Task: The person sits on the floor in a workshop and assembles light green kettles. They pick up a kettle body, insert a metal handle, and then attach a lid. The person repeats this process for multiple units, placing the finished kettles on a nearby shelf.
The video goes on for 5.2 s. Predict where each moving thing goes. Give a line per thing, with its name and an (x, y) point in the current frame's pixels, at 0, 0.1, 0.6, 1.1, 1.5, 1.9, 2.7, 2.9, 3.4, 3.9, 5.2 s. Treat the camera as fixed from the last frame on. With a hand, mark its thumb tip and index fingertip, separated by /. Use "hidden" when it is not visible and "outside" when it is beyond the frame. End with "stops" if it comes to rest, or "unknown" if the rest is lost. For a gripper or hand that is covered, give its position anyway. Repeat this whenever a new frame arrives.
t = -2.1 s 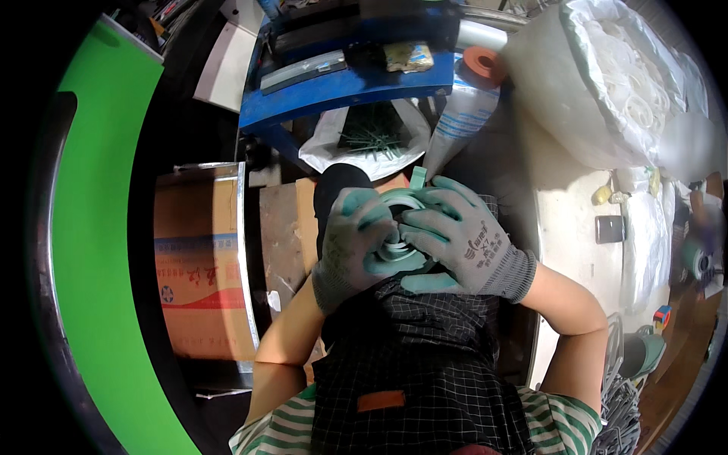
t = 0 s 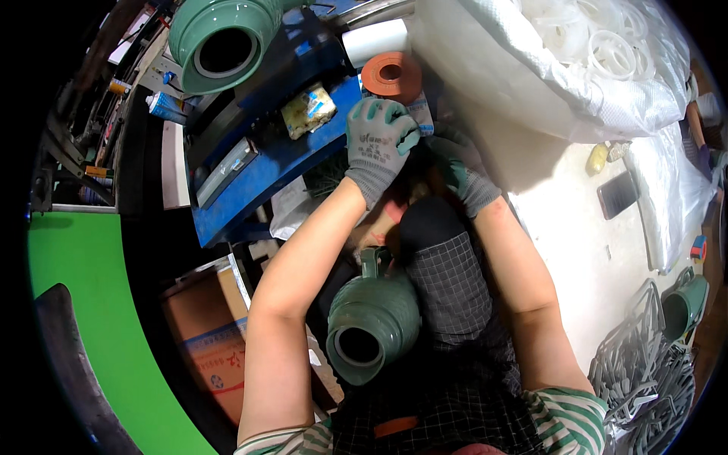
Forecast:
light green kettle body: (373, 318) (373, 318) (373, 318) (381, 313) (376, 317) (392, 314) (475, 224) (275, 130) (193, 28) (128, 136) (128, 136)
light green kettle body: (225, 40) (225, 40) (225, 40) (225, 40) (225, 40) (225, 40) (189, 324) (272, 395) (354, 365) (386, 344) (396, 344)
blue and white barcode sticker: hidden hidden (343, 267) (316, 295) (318, 290) (351, 238) hidden hidden hidden hidden hidden
left hand: (411, 138)/(409, 128) (409, 140)/(408, 133) (343, 280)/(339, 271) (312, 310)/(312, 302) (315, 306)/(316, 298) (324, 291)/(307, 272) (276, 367)/(261, 377) (312, 385)/(279, 404) (368, 379)/(356, 378) (363, 361)/(345, 371) (379, 353)/(362, 354)
right hand: (429, 141)/(425, 128) (428, 146)/(423, 132) (483, 280)/(457, 289) (463, 396)/(489, 302) (453, 392)/(484, 307) (504, 376)/(493, 302) (553, 326)/(561, 249) (507, 229)/(480, 144) (221, 1)/(196, 22) (588, 283)/(618, 266) (640, 343)/(641, 349)

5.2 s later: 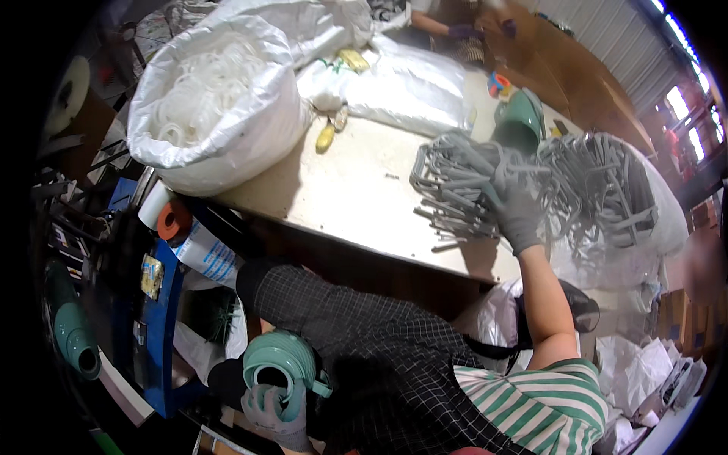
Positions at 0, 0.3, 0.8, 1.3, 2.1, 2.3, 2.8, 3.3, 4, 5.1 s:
light green kettle body: (281, 366) (277, 368) (256, 377) (253, 383) (282, 404) (295, 405) (300, 402) (251, 318) (452, 97) (452, 97)
light green kettle body: hidden hidden hidden outside outside outside outside outside outside (193, 438)
gray U-shaped handle: hidden (475, 119) (202, 342) (150, 351) (189, 368) (192, 362) (188, 374) (284, 282) hidden hidden
left hand: (295, 387)/(281, 395) (301, 393)/(283, 395) (226, 380)/(215, 382) (200, 387)/(206, 378) (226, 425)/(236, 416) (236, 418)/(229, 409) (315, 448)/(286, 427) (184, 432)/(157, 409) outside (220, 415)/(205, 405)
right hand: (489, 185)/(504, 186) (511, 114)/(494, 143) (212, 335)/(192, 333) (296, 384)/(237, 325) (230, 334)/(211, 311) (243, 353)/(241, 357) (240, 366)/(237, 361) (355, 217)/(350, 188) (399, 110)/(396, 103) (222, 332)/(179, 262)

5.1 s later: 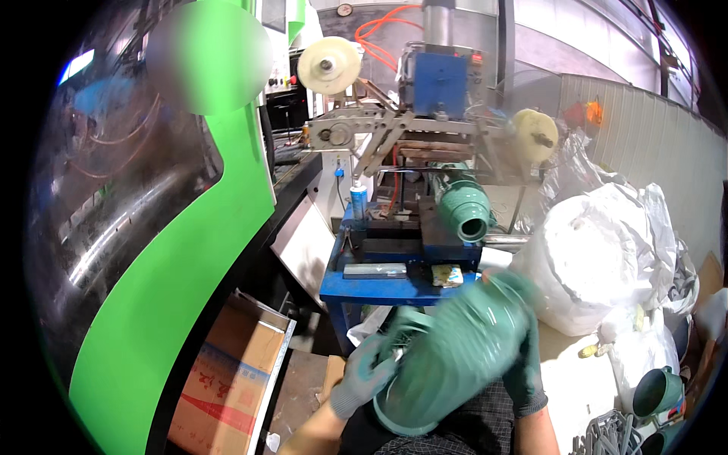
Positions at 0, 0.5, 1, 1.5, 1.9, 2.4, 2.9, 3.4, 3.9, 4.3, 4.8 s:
light green kettle body: (455, 353) (452, 402) (432, 385) (435, 336) (461, 379) (451, 393) (445, 393) (458, 372) (438, 374) (438, 385) (439, 390)
white plastic ring: hidden hidden hidden hidden hidden (605, 267) (439, 355) hidden hidden hidden (443, 384)
left hand: (393, 361)/(393, 346) (413, 371)/(417, 353) (433, 426)/(427, 406) (443, 363)/(421, 332) (457, 404)/(443, 363) (446, 410)/(436, 367) (445, 400)/(448, 371) (443, 383)/(443, 363) (425, 373)/(422, 365) (420, 377)/(425, 369) (444, 343)/(446, 331)
right hand: (519, 358)/(523, 311) (427, 434)/(463, 391) (422, 413)/(423, 386) (419, 362)/(435, 330) (498, 384)/(498, 376) (604, 263)/(609, 264) (434, 387)/(440, 371) (414, 405)/(419, 387) (423, 395)/(421, 386) (429, 407)/(433, 393) (486, 331)/(483, 329)

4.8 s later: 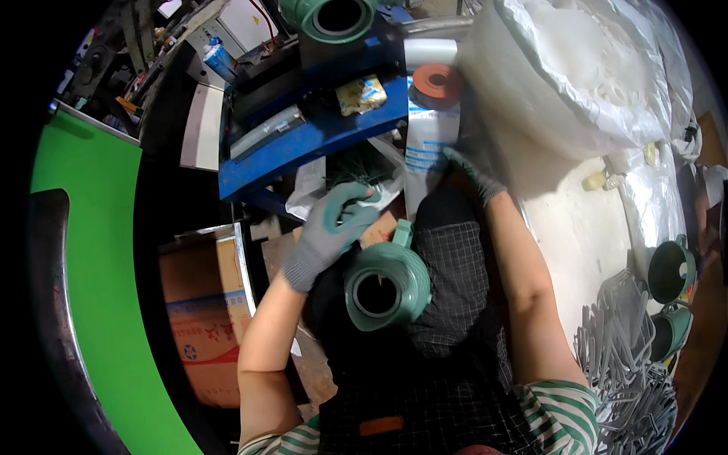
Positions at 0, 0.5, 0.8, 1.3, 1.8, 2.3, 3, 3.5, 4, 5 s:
light green kettle body: (330, 16) (330, 16) (330, 16) (330, 16) (330, 16) (330, 16) (330, 16) (330, 16) (330, 16) (265, 300)
light green kettle body: (387, 284) (387, 284) (387, 284) (387, 284) (421, 290) (381, 281) (398, 272) (408, 282) (464, 258) (460, 145)
blue and white barcode sticker: hidden hidden hidden (350, 237) (455, 337) (331, 253) (338, 241) (327, 240) hidden hidden
left hand: (370, 216)/(368, 194) (392, 165)/(391, 155) (396, 163)/(392, 155) (344, 247)/(337, 237) (440, 338)/(437, 329) (317, 266)/(318, 255) (329, 264)/(332, 245) (288, 261)/(286, 251) (369, 153)/(336, 109) (291, 336)/(265, 342)
right hand: (442, 156)/(439, 151) (437, 157)/(434, 154) (435, 156)/(432, 150) (484, 245)/(473, 239) (463, 353)/(470, 302) (441, 370)/(476, 292) (442, 359)/(468, 308) (443, 356)/(466, 292) (511, 350)/(524, 287) (550, 240)/(557, 173)

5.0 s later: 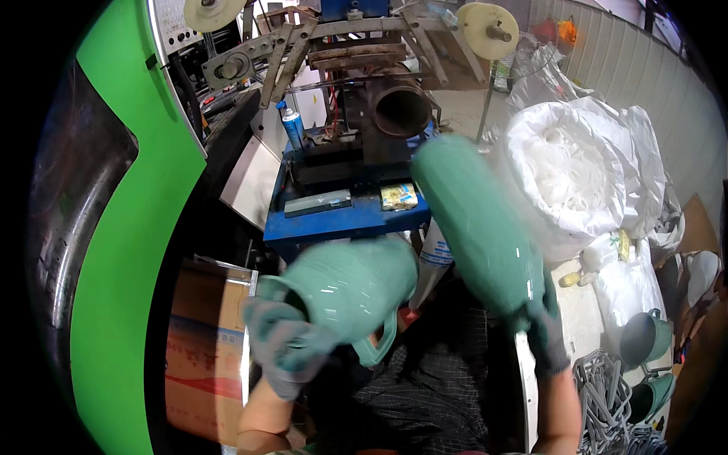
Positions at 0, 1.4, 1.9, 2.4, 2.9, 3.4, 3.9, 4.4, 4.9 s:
light green kettle body: (341, 290) (408, 352) (425, 360) (425, 361) (424, 357) (414, 357) (405, 356) (429, 359) (415, 363)
light green kettle body: (478, 227) (410, 130) stops
gray U-shaped handle: hidden hidden hidden hidden (610, 389) (540, 281) (304, 259) (408, 243) (401, 262)
white plastic ring: hidden hidden (404, 375) (408, 372) (405, 371) (402, 369) (441, 368) (482, 365) (468, 383)
left hand: (335, 333)/(317, 328) (394, 382)/(387, 368) (397, 397)/(397, 387) (389, 391)/(411, 367) (399, 383)/(407, 363) (372, 311)/(359, 264) (303, 311)/(307, 298) (391, 294)/(401, 292) (384, 302)/(393, 317)
right hand: (528, 303)/(539, 264) (400, 173)/(410, 159) (618, 368)/(625, 367) (640, 372)/(642, 380) (608, 393)/(613, 392) (549, 335)/(561, 315) (386, 394)/(385, 352) (452, 399)/(481, 327) (450, 378)/(447, 361)

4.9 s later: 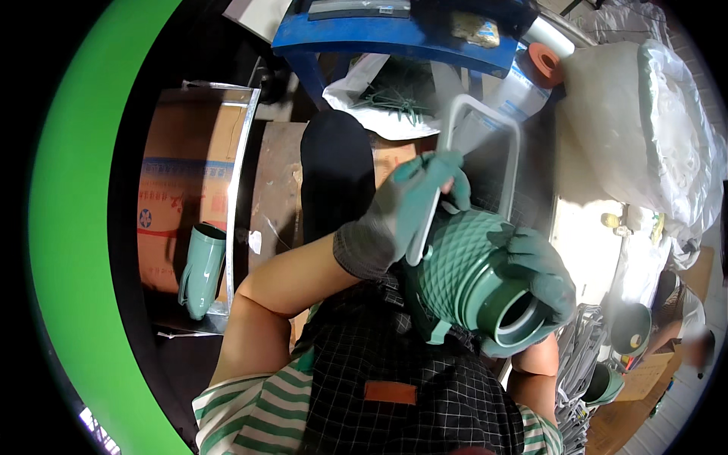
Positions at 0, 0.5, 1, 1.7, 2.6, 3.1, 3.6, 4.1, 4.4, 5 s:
light green kettle body: (472, 273) (453, 283) (484, 291) (489, 284) (647, 285) (652, 264) stops
light green kettle body: (202, 271) (202, 271) (202, 271) (202, 271) (202, 271) (205, 272) (267, 151) (465, 228) (460, 217) (432, 140)
gray U-shaped handle: (489, 111) (499, 132) (464, 134) (512, 190) hidden hidden hidden hidden hidden hidden
white plastic ring: (520, 317) (467, 325) hidden hidden hidden hidden hidden hidden hidden hidden
left hand: (446, 162)/(451, 188) (423, 222)/(425, 214) (390, 361)/(423, 302) (404, 306)/(434, 263) (336, 170)/(329, 151) (196, 289)/(194, 296) (238, 243)/(231, 236) (449, 189)/(470, 173) (440, 258)/(459, 239) (437, 175)/(422, 124)
right hand: (506, 308)/(509, 281) (472, 323)/(498, 263) (505, 228)/(491, 221) (507, 210)/(537, 201) (627, 280)/(625, 267) (535, 234)/(535, 220) (367, 251)/(397, 169) (458, 266)/(447, 275) (429, 254)/(472, 191) (404, 165)/(439, 115)

